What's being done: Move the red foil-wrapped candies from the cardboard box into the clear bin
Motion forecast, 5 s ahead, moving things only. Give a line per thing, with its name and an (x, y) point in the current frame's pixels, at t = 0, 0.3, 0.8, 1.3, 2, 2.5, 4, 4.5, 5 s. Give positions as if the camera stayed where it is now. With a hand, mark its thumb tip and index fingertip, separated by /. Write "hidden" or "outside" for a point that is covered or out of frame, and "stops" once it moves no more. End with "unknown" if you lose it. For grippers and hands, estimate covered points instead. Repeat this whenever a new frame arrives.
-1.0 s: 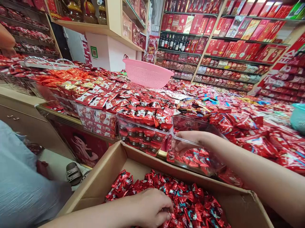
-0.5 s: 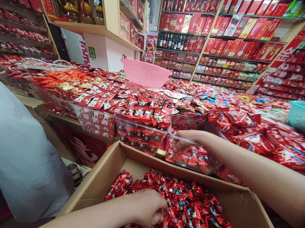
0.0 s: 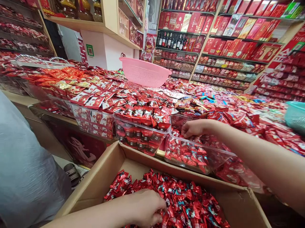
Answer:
left hand: (160, 221)/(163, 218) (159, 222)/(159, 218) (157, 223)/(159, 219) (156, 227)/(157, 223) outside/(157, 224) outside/(158, 225) (151, 214)/(158, 207) (175, 199)/(174, 192) (175, 209)/(170, 204)
right hand: (184, 140)/(184, 140) (187, 148)/(188, 148) (180, 145)/(178, 146) (177, 150)/(175, 151) (178, 153)/(176, 157) (177, 149)/(174, 152) outside/(167, 217) (180, 202)/(176, 191) (181, 199)/(179, 201)

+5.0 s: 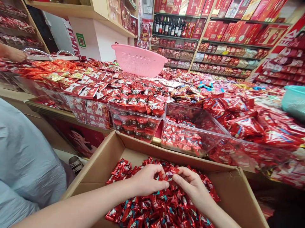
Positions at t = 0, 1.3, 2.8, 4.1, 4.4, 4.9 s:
red foil-wrapped candy: hidden hidden (166, 167) (170, 179) (197, 112) hidden
right hand: (174, 177)/(172, 179) (177, 120)/(179, 120) (204, 112)/(203, 112) (175, 179)/(177, 184) (199, 117)/(200, 116) unknown

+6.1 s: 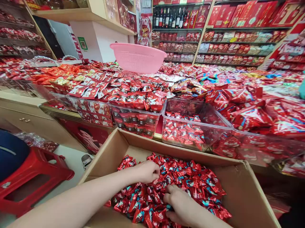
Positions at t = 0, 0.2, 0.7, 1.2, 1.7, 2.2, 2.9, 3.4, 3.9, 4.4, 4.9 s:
red foil-wrapped candy: hidden (172, 181) (174, 177) (169, 168) (190, 99) hidden hidden hidden hidden hidden hidden
red foil-wrapped candy: hidden hidden hidden hidden (160, 166) (160, 166) (157, 154) (162, 157) (158, 162) (158, 156) (177, 107)
left hand: (157, 177)/(159, 179) (160, 159)/(161, 160) (170, 168)/(167, 169) (169, 168)/(166, 167) (162, 173)/(165, 162) (162, 174)/(161, 163) (162, 162)/(160, 148) (163, 165)/(162, 147) (158, 163)/(163, 143) (161, 158)/(166, 150) (157, 151)/(163, 151)
right hand: (170, 216)/(167, 206) (170, 186)/(170, 184) (171, 181)/(171, 167) (170, 170)/(169, 166) (192, 100)/(190, 95) (183, 109)/(185, 108) (185, 111)/(188, 111) (165, 164)/(164, 152) (164, 174)/(164, 157) (162, 168)/(160, 155) (183, 98)/(180, 99)

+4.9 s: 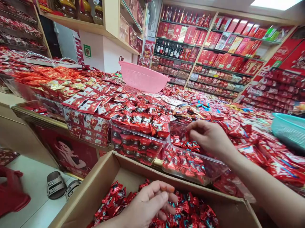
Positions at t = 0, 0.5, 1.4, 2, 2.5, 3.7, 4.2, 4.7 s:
red foil-wrapped candy: hidden hidden hidden hidden (182, 211) (199, 140) (174, 138) hidden
left hand: (168, 191)/(172, 188) (170, 218)/(172, 215) outside/(161, 224) outside (163, 207)/(163, 203) outside/(169, 224) outside/(165, 227) outside
right hand: (195, 129)/(190, 128) (189, 134)/(186, 135) (189, 135)/(191, 136) outside (177, 217)/(175, 203) (200, 140)/(199, 138) (173, 140)/(175, 140) (175, 146)/(179, 147)

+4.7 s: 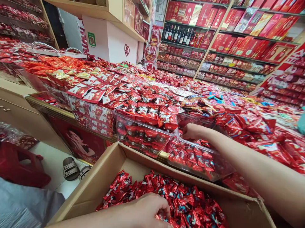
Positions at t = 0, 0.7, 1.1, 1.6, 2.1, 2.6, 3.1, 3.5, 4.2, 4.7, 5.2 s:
red foil-wrapped candy: hidden (169, 189) (180, 193) (202, 183) (207, 137) hidden hidden hidden hidden hidden hidden
left hand: outside/(170, 222) (176, 198)/(174, 171) (175, 195)/(179, 197) (168, 193)/(181, 191) (167, 193)/(178, 195) (166, 193)/(175, 196) (162, 190)/(167, 191) (145, 221)/(148, 204) (141, 215)/(144, 216) (149, 215)/(152, 206) (148, 220)/(151, 206)
right hand: (182, 139)/(186, 140) (176, 198)/(175, 187) (189, 201)/(190, 184) (209, 183)/(211, 172) (212, 142)/(206, 139) (214, 145)/(210, 144) (211, 140)/(210, 141) (182, 204)/(181, 202) outside/(148, 227) (199, 169)/(199, 149) (186, 141)/(190, 142)

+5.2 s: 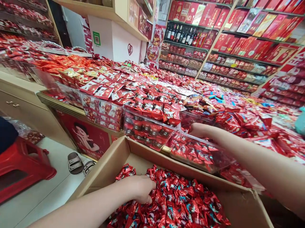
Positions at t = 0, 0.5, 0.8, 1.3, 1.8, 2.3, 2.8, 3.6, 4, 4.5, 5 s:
red foil-wrapped candy: hidden hidden hidden hidden (170, 174) (202, 125) hidden hidden hidden hidden hidden
left hand: (152, 203)/(154, 193) (151, 204)/(154, 192) (141, 207)/(143, 202) (138, 208)/(142, 202) (173, 189)/(174, 184) (166, 208)/(171, 195) (158, 212)/(159, 199) (155, 215)/(156, 200) (155, 215)/(156, 200) (154, 217)/(154, 201) (152, 215)/(153, 200)
right hand: (187, 136)/(191, 137) (189, 134)/(193, 136) (190, 133)/(190, 133) (154, 213)/(154, 211) (167, 177)/(165, 177) (201, 124)/(202, 121) (177, 132)/(177, 129) (178, 145)/(180, 144) (177, 145)/(177, 145) (179, 149)/(178, 153) (182, 150)/(184, 154)

